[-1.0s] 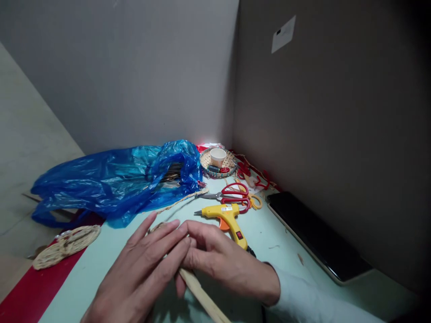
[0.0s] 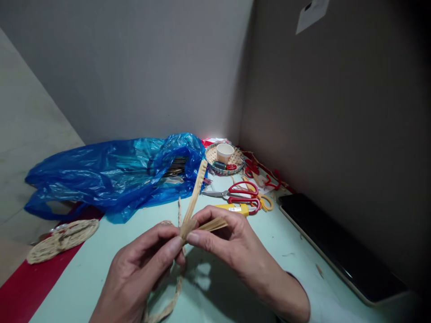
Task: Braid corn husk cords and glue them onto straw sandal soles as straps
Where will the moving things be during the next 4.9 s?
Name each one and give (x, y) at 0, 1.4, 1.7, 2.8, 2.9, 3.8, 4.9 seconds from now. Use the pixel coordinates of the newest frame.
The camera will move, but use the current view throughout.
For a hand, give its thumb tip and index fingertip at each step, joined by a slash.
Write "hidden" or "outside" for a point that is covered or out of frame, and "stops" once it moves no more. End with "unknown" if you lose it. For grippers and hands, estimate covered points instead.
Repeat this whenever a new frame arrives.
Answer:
braided corn husk cord: (175, 298) (174, 311) (183, 308) (180, 318) (178, 320) (176, 320) (156, 311)
right hand: (182, 233)/(189, 235) (192, 240)/(199, 251) (195, 234)/(199, 238) (189, 239)/(187, 236) (189, 235)/(189, 231) (197, 226)/(196, 210) (190, 250)/(189, 237)

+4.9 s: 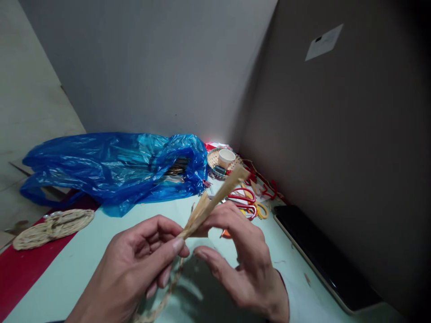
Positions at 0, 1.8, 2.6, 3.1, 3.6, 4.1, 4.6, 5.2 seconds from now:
braided corn husk cord: (164, 301) (163, 290) (131, 299) (130, 310) (128, 309) (132, 307) (134, 303) (134, 304)
yellow hot glue gun: (228, 230) (228, 230) (236, 211) (236, 197) (246, 191) (252, 215) (231, 245) (220, 252)
left hand: (195, 236)/(187, 238) (158, 219)/(149, 222) (142, 212)/(140, 221) (144, 219)/(143, 228) (147, 224)/(146, 230) (157, 233)/(153, 232) (160, 237)/(156, 233) (164, 237)/(158, 237)
right hand: (197, 247)/(197, 234) (239, 204)/(256, 220) (240, 229)/(246, 226) (236, 214)/(246, 199) (266, 199)/(251, 197) (238, 237)/(240, 244) (219, 261)/(215, 247) (221, 262)/(209, 250)

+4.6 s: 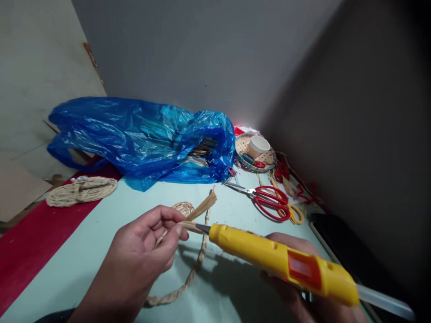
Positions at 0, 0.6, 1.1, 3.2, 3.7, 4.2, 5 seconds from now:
yellow hot glue gun: (283, 260) (273, 268) (269, 268) (268, 284) (267, 285) (267, 287) (258, 233)
left hand: (192, 228)/(184, 220) (196, 230)/(188, 227) (197, 235)/(190, 232) (193, 235)/(184, 229) (191, 229)/(178, 225) (193, 227)/(181, 226) (187, 226)/(178, 222)
right hand: (266, 275)/(256, 253) (276, 282)/(253, 258) (266, 294)/(250, 259) (259, 305)/(245, 264) unknown

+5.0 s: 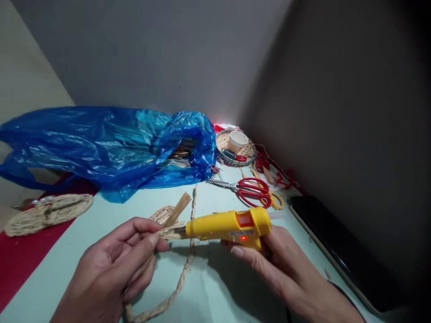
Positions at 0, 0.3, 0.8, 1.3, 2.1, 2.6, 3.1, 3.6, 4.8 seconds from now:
braided corn husk cord: (152, 313) (154, 309) (166, 304) (178, 300) outside outside outside outside (174, 313)
yellow hot glue gun: (236, 226) (246, 202) (252, 195) (255, 204) stops
left hand: (166, 231)/(159, 229) (162, 224)/(153, 222) unknown
right hand: (239, 248)/(243, 250) (242, 213)/(256, 227) (246, 200)/(253, 210) (265, 201)/(278, 219) (193, 263)/(177, 266) (178, 233)/(182, 236) (192, 216)/(198, 222) (198, 214)/(202, 220) (185, 249)/(203, 226)

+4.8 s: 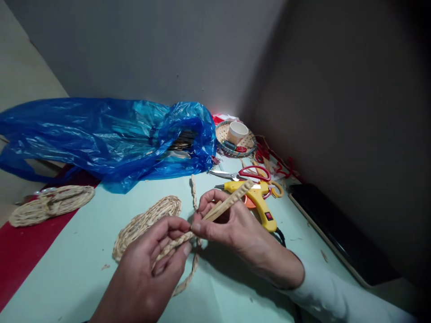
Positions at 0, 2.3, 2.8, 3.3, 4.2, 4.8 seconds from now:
braided corn husk cord: (179, 289) hidden hidden hidden (167, 305) (158, 293)
red-handled scissors: (244, 176) (244, 176) (244, 176) (244, 176) (244, 174) (233, 223)
right hand: (187, 232)/(204, 212) (266, 164)/(263, 165) (265, 171)/(252, 160) (258, 182)/(250, 184) (254, 179)/(257, 178) (236, 300)/(218, 218)

